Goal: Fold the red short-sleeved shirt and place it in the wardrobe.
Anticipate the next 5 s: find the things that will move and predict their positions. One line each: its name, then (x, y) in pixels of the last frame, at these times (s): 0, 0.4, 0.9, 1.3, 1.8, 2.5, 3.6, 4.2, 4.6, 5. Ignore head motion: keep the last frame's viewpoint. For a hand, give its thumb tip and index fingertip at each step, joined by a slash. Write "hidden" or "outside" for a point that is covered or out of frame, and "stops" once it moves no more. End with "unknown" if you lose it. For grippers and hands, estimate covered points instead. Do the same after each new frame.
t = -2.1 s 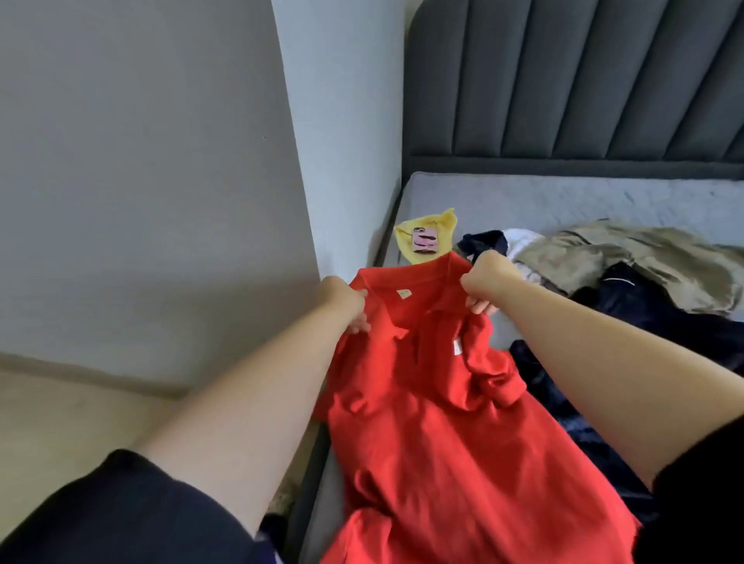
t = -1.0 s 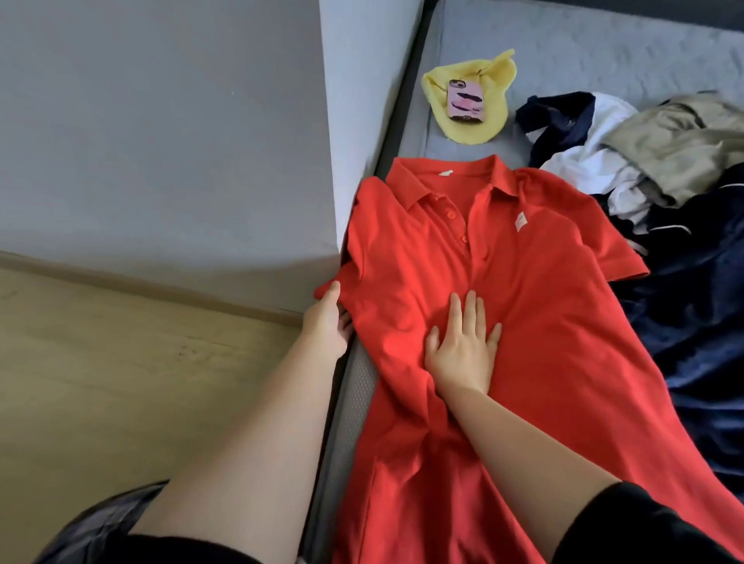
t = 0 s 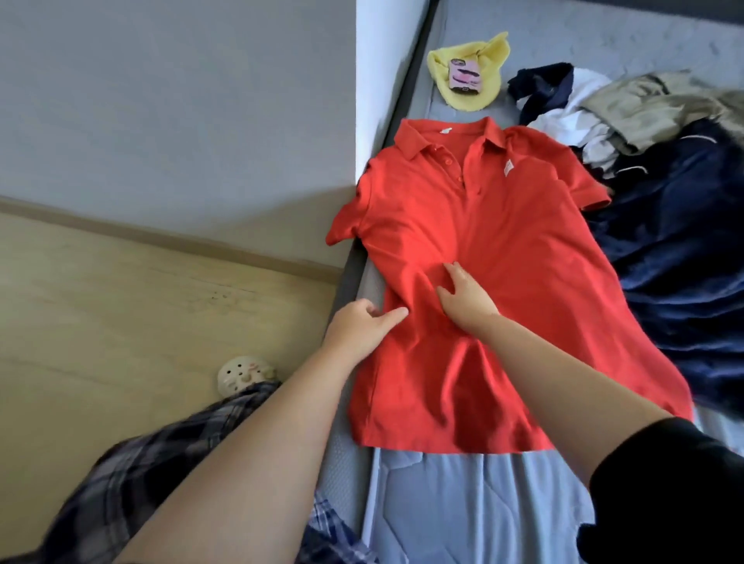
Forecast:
red short-sleeved polo shirt: (494, 273) (490, 282) (495, 274) (494, 280) (489, 281) (488, 288) (481, 279) (480, 294) (488, 291) (487, 287)
left hand: (403, 310)/(382, 326) (354, 352)/(368, 354) (425, 412)/(441, 379) (461, 398)/(427, 410) (474, 392)/(477, 344) (438, 334)/(431, 296) (347, 331)/(329, 341) (449, 274)/(450, 239) (480, 243)/(470, 213) (479, 246)/(472, 213)
right hand: (437, 287)/(446, 263) (437, 370)/(453, 324) (538, 411)/(523, 392) (528, 426)/(519, 412) (631, 370)/(633, 377) (539, 335)/(541, 291) (460, 313)/(475, 282) (499, 264)/(496, 246) (583, 190)/(615, 193) (661, 134)/(676, 134)

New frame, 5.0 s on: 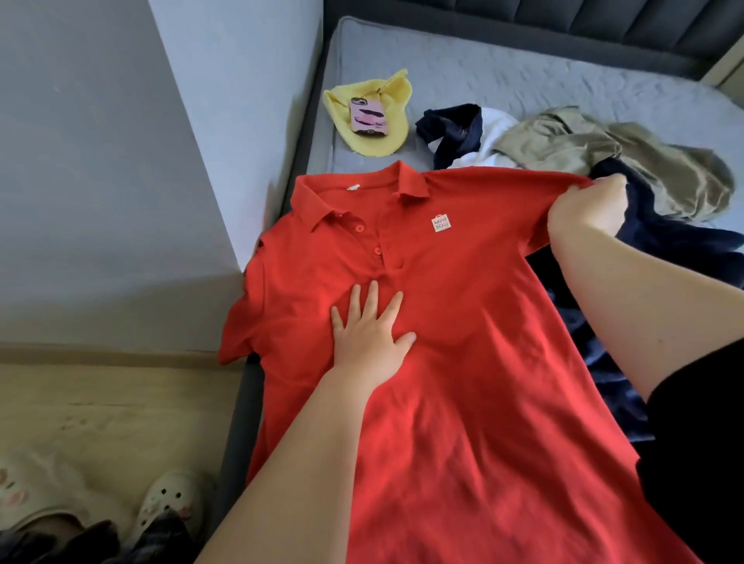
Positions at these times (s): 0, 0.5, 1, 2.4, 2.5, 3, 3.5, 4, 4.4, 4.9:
red short-sleeved polo shirt: (430, 378) (412, 368) (392, 376) (404, 368) (399, 367) (405, 336) (397, 341) (405, 329) (447, 407) (444, 446)
left hand: (412, 329)/(398, 286) (362, 307)/(371, 287) (234, 314)/(246, 338) (273, 303)/(273, 301) (281, 282)/(278, 257) (323, 234)/(332, 230) (316, 210)/(290, 194) (312, 179)/(311, 176) (314, 326)/(323, 293) (307, 386)/(303, 386)
right hand: (588, 186)/(601, 185) (398, 268)/(417, 237) (371, 307)/(395, 274) (353, 276)/(368, 286) (361, 270)/(377, 259) (421, 209)/(417, 186) (402, 225)/(414, 190) (431, 196)/(428, 193) (504, 263)/(514, 263) (497, 337)/(491, 330)

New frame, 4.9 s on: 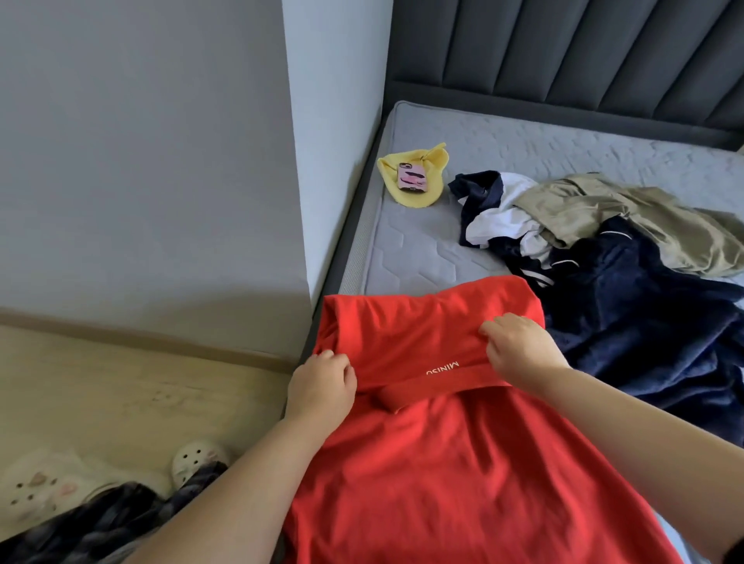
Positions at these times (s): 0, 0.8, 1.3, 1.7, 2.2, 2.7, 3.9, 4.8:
red short-sleeved polo shirt: (448, 424) (442, 415) (442, 416) (439, 406) (456, 464) (454, 472) (451, 455) (457, 463)
left hand: (347, 365)/(344, 367) (318, 320)/(311, 318) (369, 333)/(370, 296) (340, 278)/(337, 272) (375, 443)/(373, 431) (408, 470)/(392, 470) (406, 450)/(396, 399) (337, 420)/(315, 418)
right hand: (497, 345)/(492, 341) (512, 308)/(527, 293) (471, 325)/(456, 305) (492, 263)/(482, 258) (550, 391)/(544, 382) (532, 486)/(517, 474) (586, 366)/(592, 379) (405, 436)/(416, 395)

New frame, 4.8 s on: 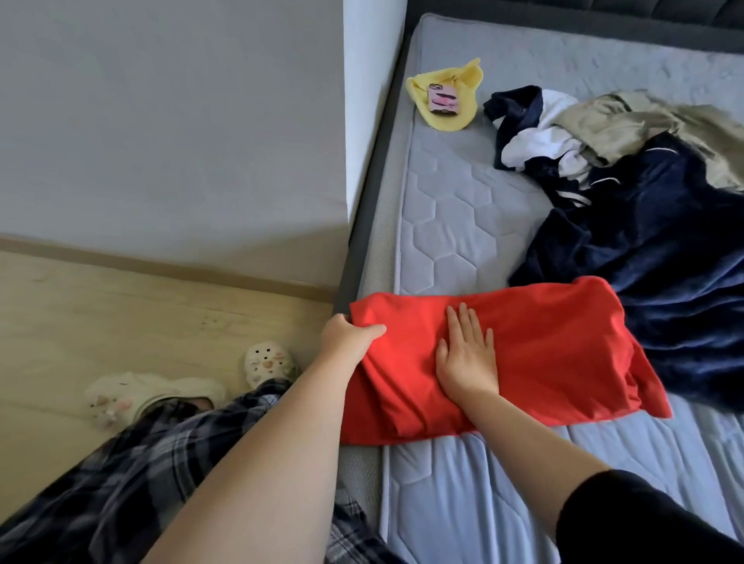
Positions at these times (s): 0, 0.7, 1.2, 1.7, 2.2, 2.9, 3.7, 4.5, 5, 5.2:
red short-sleeved polo shirt: (494, 361) (435, 335) (434, 348) (445, 346) (466, 342) (444, 344) (442, 361) (486, 257) (471, 351) (474, 351)
left hand: (384, 325)/(362, 326) (326, 273)/(318, 263) (367, 292)/(388, 295) (402, 313)/(419, 296) (464, 365)/(453, 326) (385, 310)/(363, 308) (429, 356)/(415, 309) (419, 300)/(419, 293) (408, 300)/(399, 304) (425, 316)/(395, 316)
right hand: (444, 341)/(454, 307) (386, 305)/(403, 289) (457, 301)/(436, 305) (467, 341)/(460, 314) (500, 340)/(507, 331) (485, 324)/(482, 337) (457, 322)/(464, 288) (500, 263)/(511, 250) (524, 337)/(548, 324) (524, 348)/(526, 358)

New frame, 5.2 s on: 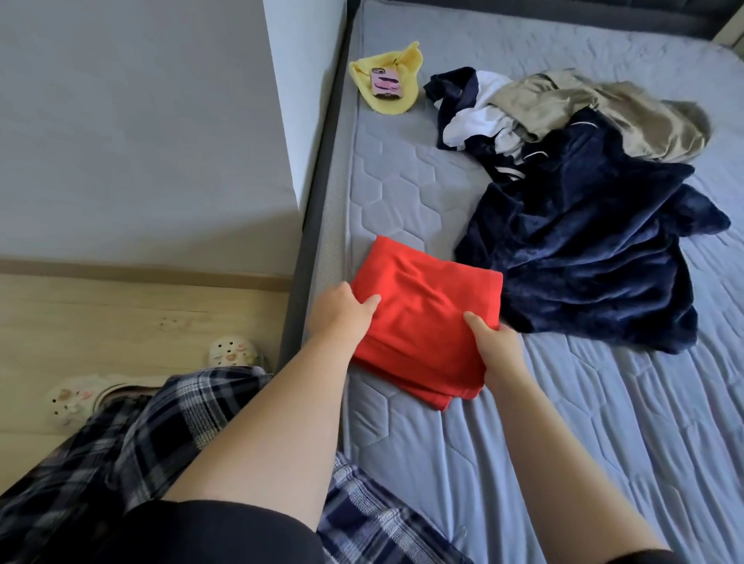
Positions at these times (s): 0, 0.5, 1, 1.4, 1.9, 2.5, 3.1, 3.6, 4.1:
red short-sleeved polo shirt: (423, 320) (408, 318) (406, 322) (414, 322) (411, 321) (391, 266) outside hidden hidden
left hand: (376, 291)/(349, 294) (347, 279)/(341, 289) (396, 285)/(396, 251) (405, 301)/(390, 267) (410, 302)/(406, 273) (362, 256)/(370, 247) outside outside unknown
right hand: (466, 312)/(469, 321) (433, 328)/(438, 332) (441, 277)/(442, 253) (457, 311)/(488, 306) (449, 316)/(439, 317) (386, 258)/(387, 248) outside outside unknown

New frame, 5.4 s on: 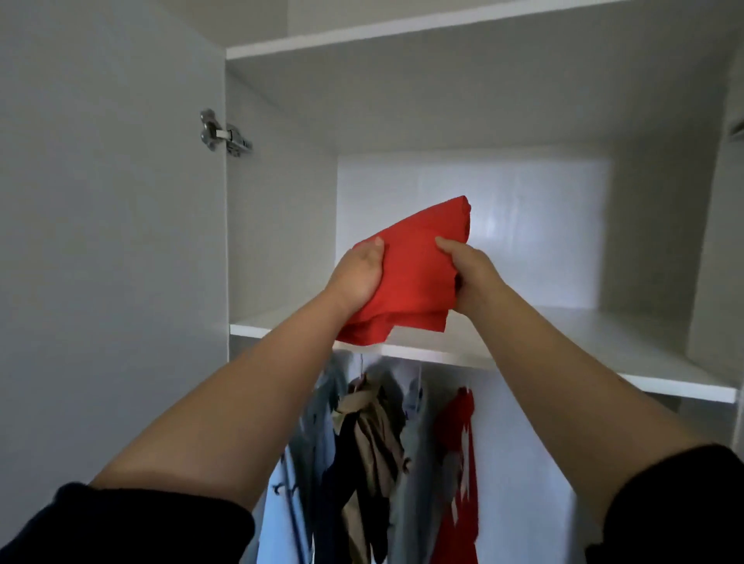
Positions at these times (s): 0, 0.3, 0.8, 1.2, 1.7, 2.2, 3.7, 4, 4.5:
red short-sleeved polo shirt: (409, 273) (370, 311) (342, 294) (332, 285) (334, 286) (334, 286) hidden hidden hidden
left hand: (380, 238)/(386, 242) (367, 311)/(369, 308) (343, 294)/(335, 292) (338, 303)/(330, 295) (334, 306)/(329, 303) (370, 307)/(370, 292) unknown
right hand: (429, 241)/(424, 245) (395, 297)/(407, 285) (355, 310)/(369, 292) (352, 295)/(367, 284) (365, 297)/(379, 286) (390, 296)/(407, 295) unknown

